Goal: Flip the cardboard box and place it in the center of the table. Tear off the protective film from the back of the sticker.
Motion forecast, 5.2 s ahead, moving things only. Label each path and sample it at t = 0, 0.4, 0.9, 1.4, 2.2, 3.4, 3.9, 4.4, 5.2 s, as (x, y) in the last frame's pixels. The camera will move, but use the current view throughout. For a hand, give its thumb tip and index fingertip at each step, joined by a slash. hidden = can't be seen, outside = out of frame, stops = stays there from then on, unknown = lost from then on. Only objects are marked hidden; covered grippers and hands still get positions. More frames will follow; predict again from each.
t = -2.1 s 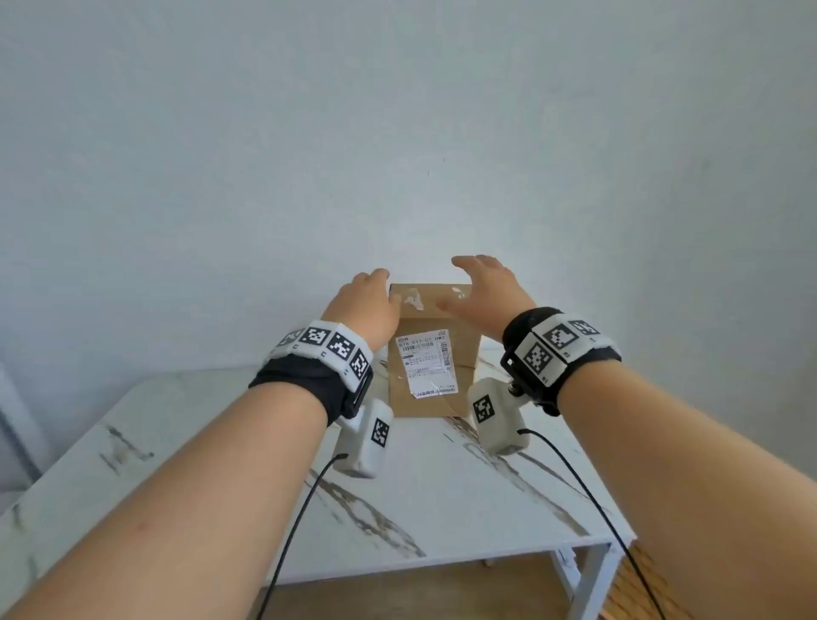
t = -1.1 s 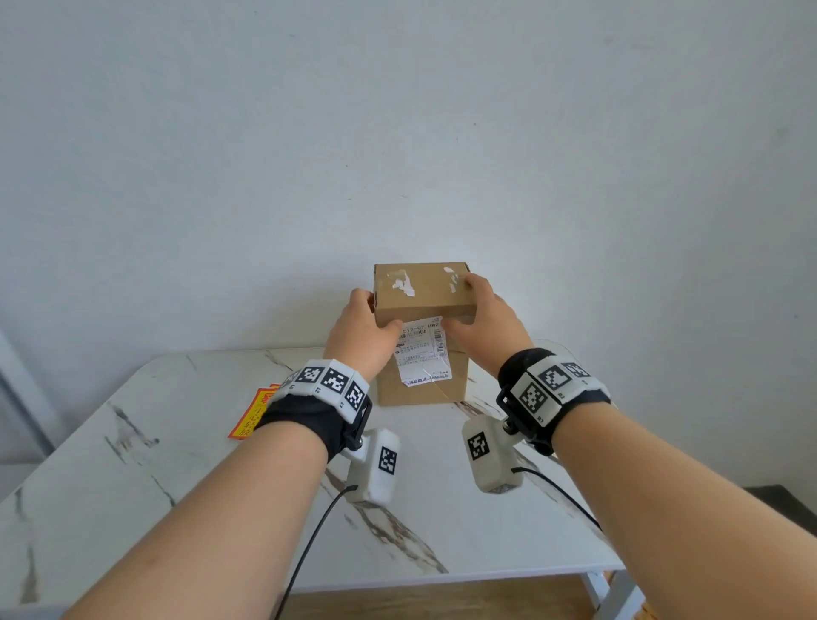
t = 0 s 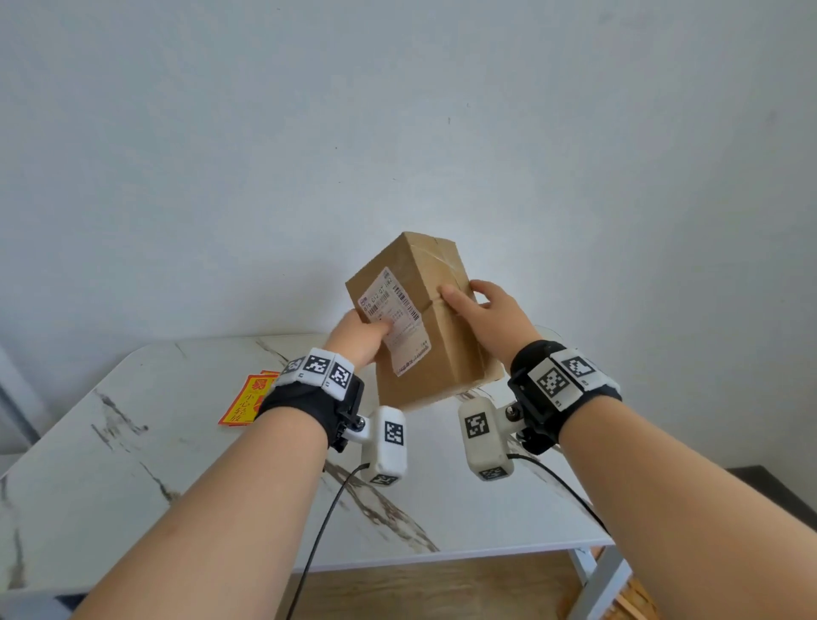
brown cardboard box: (423, 320) (440, 356) (439, 357) (435, 357) (433, 364) stops
yellow and red fragile sticker: (250, 399) (250, 399) (250, 399) (250, 399) (260, 403) (306, 305) (425, 373) (467, 351) (453, 327)
left hand: (390, 321)/(389, 318) (415, 296)/(421, 329) (427, 319)/(430, 303) (394, 297)/(400, 277) (224, 399)/(235, 387) (301, 345)/(296, 340) (399, 313)/(397, 313) (426, 320)/(428, 329) (426, 339)/(420, 321)
right hand: (447, 283)/(468, 279) (453, 315)/(464, 304) (455, 324)/(447, 309) (459, 304)/(453, 294) (293, 384)/(307, 376) (363, 316)/(346, 293) (463, 330)/(435, 330) (487, 328)/(483, 292) (447, 340)/(436, 335)

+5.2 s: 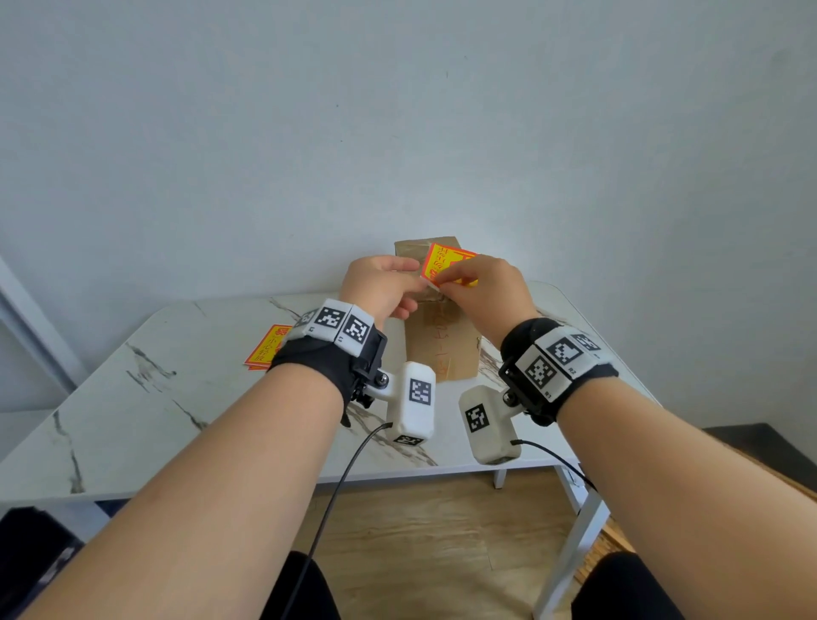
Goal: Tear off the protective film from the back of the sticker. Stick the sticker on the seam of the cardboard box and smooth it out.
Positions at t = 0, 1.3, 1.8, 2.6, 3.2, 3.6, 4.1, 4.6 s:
yellow and red fragile sticker: (448, 266) (444, 256) (442, 229) (345, 224) (356, 271) (407, 268) (432, 224) (437, 236)
translucent white backing film: hidden (425, 265) (369, 252) (282, 363) hidden hidden hidden (276, 349)
left hand: (424, 280)/(418, 265) (412, 271)/(414, 258) (323, 274)/(347, 267) (246, 341)/(262, 346) (312, 243)/(323, 260) (386, 256)/(380, 248) (399, 232)/(395, 227) (408, 245)/(392, 244)
right hand: (443, 280)/(434, 276) (468, 247)/(462, 246) (499, 223)/(492, 220) (393, 240)/(385, 237) (409, 266)/(386, 254) (454, 259)/(430, 231) (466, 234)/(485, 217) (466, 239)/(485, 233)

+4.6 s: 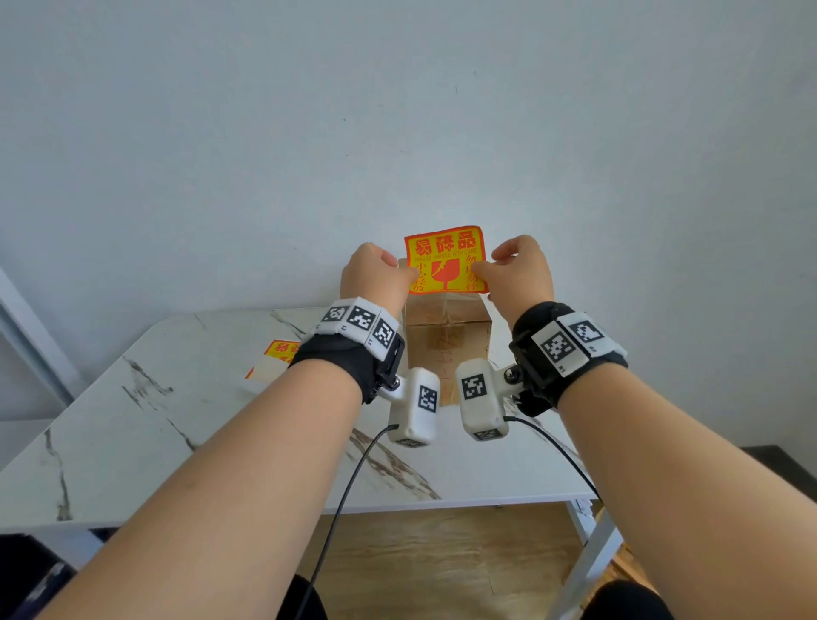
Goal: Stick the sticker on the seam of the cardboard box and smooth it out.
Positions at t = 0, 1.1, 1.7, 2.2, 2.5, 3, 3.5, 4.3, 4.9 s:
yellow and red fragile sticker: (446, 260) (444, 269) (444, 276) (445, 277) (445, 273) (441, 277) (443, 275) (444, 282) (448, 285)
left hand: (415, 266)/(398, 265) (425, 282)/(410, 277) (426, 281)/(408, 271) (419, 280)/(408, 270) (413, 284)/(405, 270) (414, 284)/(401, 274) (419, 285)/(409, 281) (424, 287)/(441, 273) (419, 286)/(435, 267)
right hand: (475, 261)/(494, 254) (473, 272)/(487, 248) (476, 281)/(480, 258) (477, 277)/(484, 249) (477, 274)/(483, 247) (478, 277)/(479, 247) (474, 282)/(484, 255) (463, 286)/(444, 280) (484, 282)/(466, 273)

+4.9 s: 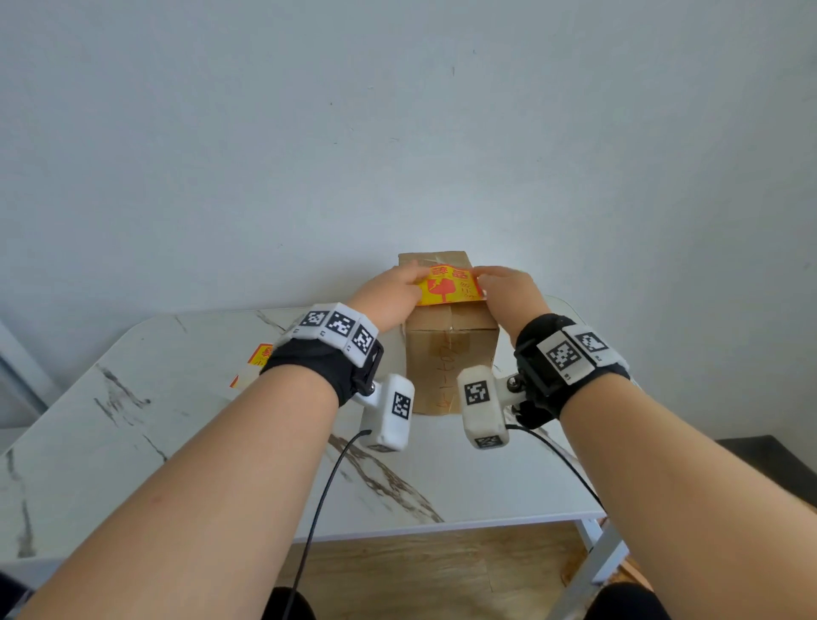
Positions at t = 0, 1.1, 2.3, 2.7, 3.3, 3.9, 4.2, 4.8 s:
brown cardboard box: (447, 332) (447, 332) (447, 332) (444, 331) (441, 288) (434, 284) (430, 277) (412, 274)
yellow and red fragile sticker: (447, 285) (438, 286) (446, 292) (441, 287) (449, 309) (435, 320) (430, 311) (456, 302)
left hand: (416, 287)/(433, 266) (417, 283)/(416, 284) (430, 286)/(435, 268) (438, 284)/(403, 263) (425, 301)/(431, 292) (411, 312)/(413, 317) (420, 311)/(409, 304) (422, 329)/(435, 315)
right hand: (486, 282)/(466, 271) (470, 284)/(460, 272) (448, 274)/(443, 281) (458, 288)/(456, 304) (463, 307)/(460, 293) (468, 300)/(463, 290) (440, 304)/(451, 288) (471, 295)/(489, 280)

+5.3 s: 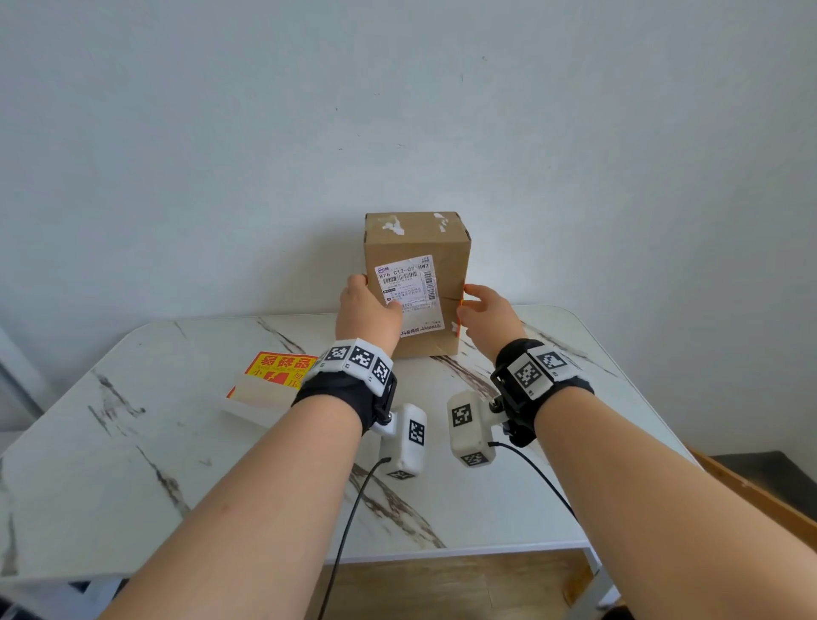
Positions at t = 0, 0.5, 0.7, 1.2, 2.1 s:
yellow and red fragile sticker: (461, 313) (453, 312) (446, 309) (426, 314) (421, 314)
left hand: (394, 299)/(372, 282) (389, 299)/(368, 290) (407, 303)/(401, 300) (415, 306)/(407, 309) (401, 362)/(380, 331)
right hand: (466, 308)/(462, 285) (459, 315)/(480, 284) (454, 319)/(460, 294) (451, 309)/(460, 295) (454, 340)/(467, 315)

